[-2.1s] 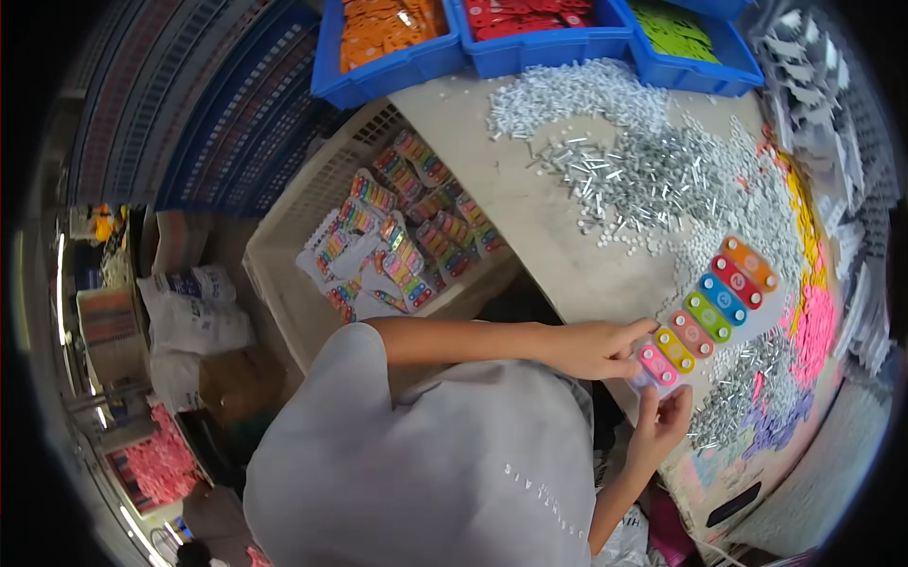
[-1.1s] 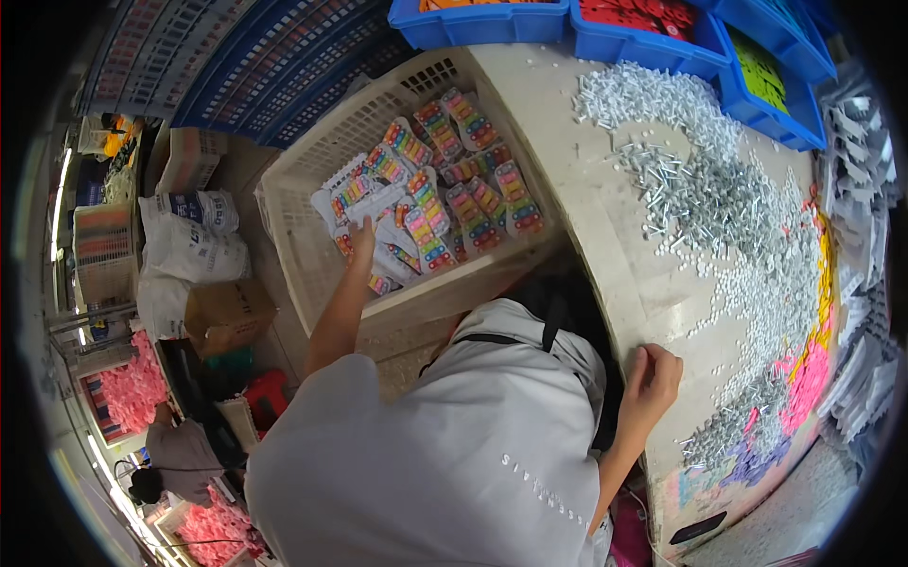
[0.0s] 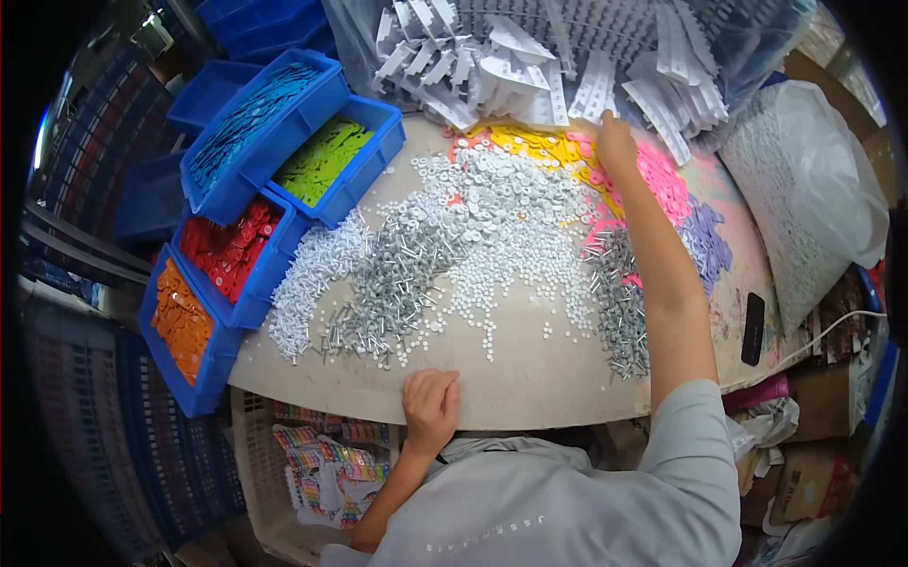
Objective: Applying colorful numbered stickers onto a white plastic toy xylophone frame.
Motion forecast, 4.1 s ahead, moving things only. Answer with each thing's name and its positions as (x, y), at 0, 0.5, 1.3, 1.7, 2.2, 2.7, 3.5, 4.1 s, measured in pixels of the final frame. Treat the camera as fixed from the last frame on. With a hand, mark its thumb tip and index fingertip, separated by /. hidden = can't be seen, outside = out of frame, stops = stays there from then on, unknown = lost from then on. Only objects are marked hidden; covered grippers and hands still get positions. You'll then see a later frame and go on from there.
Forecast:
white plastic xylophone frame: (594, 88) (615, 119) (517, 336) (524, 334) (517, 342) stops
left hand: (455, 384)/(454, 377) (457, 380)/(460, 375) (522, 411)/(518, 369) (534, 400)/(519, 361) (433, 288)/(438, 288) (430, 291)/(440, 282) (442, 282)/(444, 274) (421, 285)/(424, 274)
right hand: (603, 136)/(604, 121) (607, 156)/(611, 137) (514, 287)/(507, 266) (586, 241)/(592, 240) (588, 253)/(593, 249) (590, 263)/(592, 261) (529, 278)/(531, 267) (608, 279)/(612, 273)

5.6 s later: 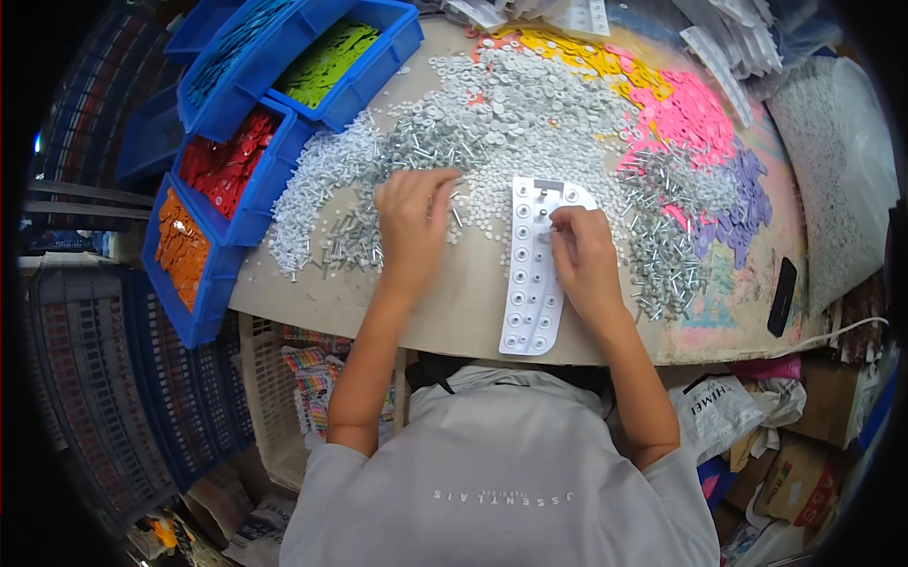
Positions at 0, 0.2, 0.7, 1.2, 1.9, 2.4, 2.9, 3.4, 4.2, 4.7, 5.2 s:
left hand: (464, 196)/(466, 187) (432, 204)/(433, 196) (457, 214)/(452, 208) (537, 250)/(534, 244) (551, 265)/(546, 259) (450, 208)/(446, 201) (525, 278)/(532, 271) (534, 295)/(538, 289) (538, 314)/(541, 298) (434, 229)/(437, 220) (481, 274)/(491, 250)
right hand: (562, 237)/(560, 222) (554, 240)/(552, 229) (645, 213)/(649, 203) (636, 202)/(638, 196) (646, 210)/(649, 208) (555, 281)/(556, 275) (638, 226)/(644, 210) (643, 219)/(648, 216) (655, 219)/(662, 222) (550, 323)/(558, 315) (544, 337)/(549, 327)

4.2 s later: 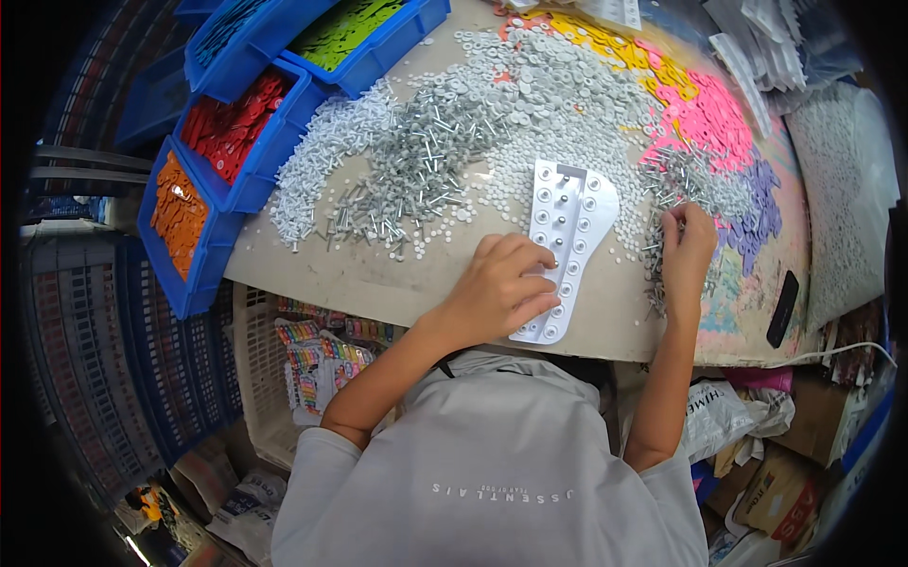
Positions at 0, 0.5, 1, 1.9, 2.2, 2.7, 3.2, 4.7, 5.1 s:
left hand: (548, 301)/(553, 285) (445, 206)/(449, 197) (494, 256)/(506, 231) (538, 326)/(535, 316) (546, 328)/(542, 322) (531, 334)/(537, 310) (545, 114)/(540, 112) (551, 180)/(551, 174) (555, 186)/(549, 178)
right hand: (669, 215)/(676, 219) (560, 311)/(570, 303) (553, 325)/(559, 316) (557, 315)/(562, 307) (573, 303)/(577, 294) (581, 290)/(583, 282) (658, 129)/(659, 126) (605, 189)/(608, 186) (599, 192)/(605, 189)

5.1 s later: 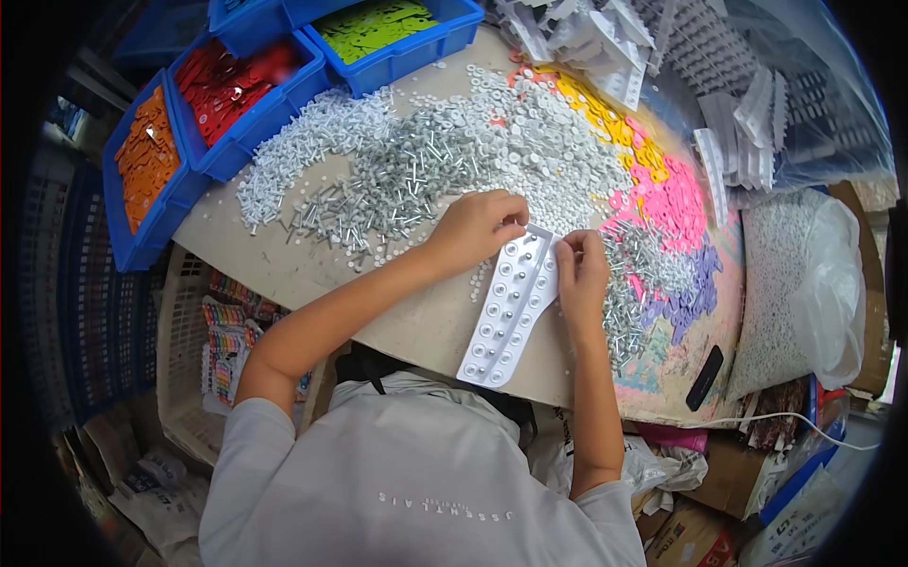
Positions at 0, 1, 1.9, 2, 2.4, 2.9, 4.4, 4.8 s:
left hand: (519, 234)/(515, 225) (509, 170)/(509, 166) (517, 250)/(517, 244) (517, 250)/(515, 247) (514, 251)/(508, 242) (509, 259)/(506, 250) (507, 216)/(511, 207) (508, 276)/(510, 268)
right hand: (557, 248)/(563, 246) (626, 229)/(626, 226) (626, 250)/(628, 251) (607, 263)/(610, 260) (557, 268)/(565, 271) (553, 268)/(557, 262) (612, 219)/(618, 220) (549, 288)/(552, 282)

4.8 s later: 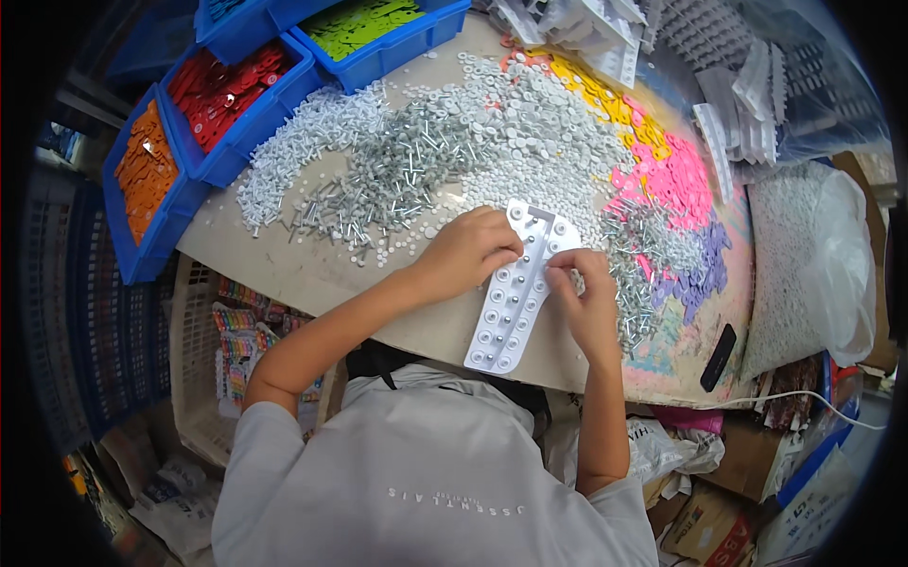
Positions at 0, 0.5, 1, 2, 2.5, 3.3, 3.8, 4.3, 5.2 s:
left hand: (515, 261)/(516, 253) (508, 265)/(506, 255) (506, 190)/(504, 189) (495, 273)/(497, 268) (504, 279)/(507, 274) (503, 264)/(502, 256) (494, 148)/(494, 148) (489, 148)/(496, 149) (497, 297)/(504, 291)
right hand: (556, 272)/(559, 266) (550, 271)/(553, 265) (558, 271)/(561, 268) (624, 171)/(631, 169) (549, 293)/(551, 288) (540, 289)/(548, 286) (595, 272)/(596, 267) (632, 168)/(634, 162) (543, 307)/(545, 302)

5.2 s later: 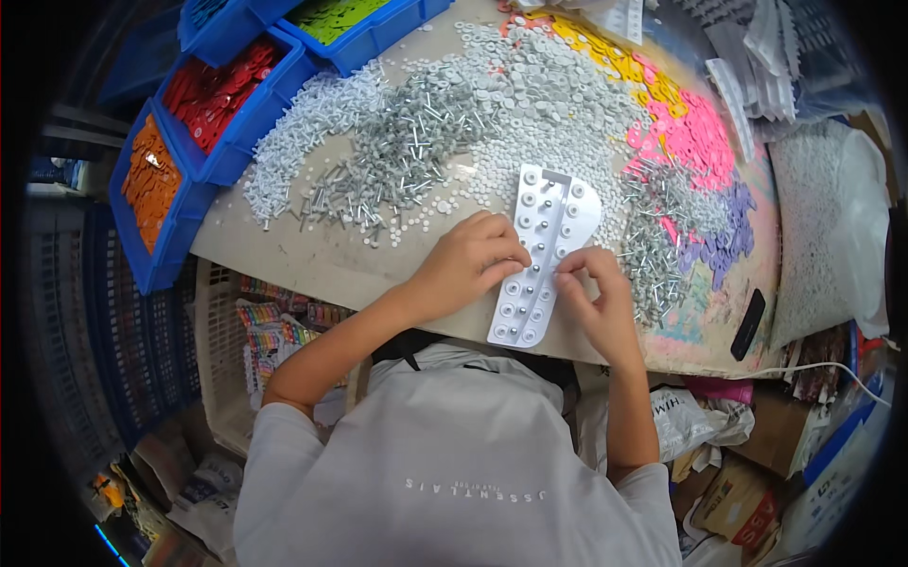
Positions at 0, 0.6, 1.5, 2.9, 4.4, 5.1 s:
left hand: (517, 270)/(523, 263) (520, 273)/(515, 265) (528, 124)/(527, 118) (514, 298)/(512, 289) (497, 290)/(502, 280) (513, 312)/(508, 301)
right hand: (566, 277)/(567, 272) (553, 279)/(560, 274) (648, 127)/(650, 127) (545, 298)/(553, 294) (633, 172)/(637, 174) (541, 316)/(546, 313)

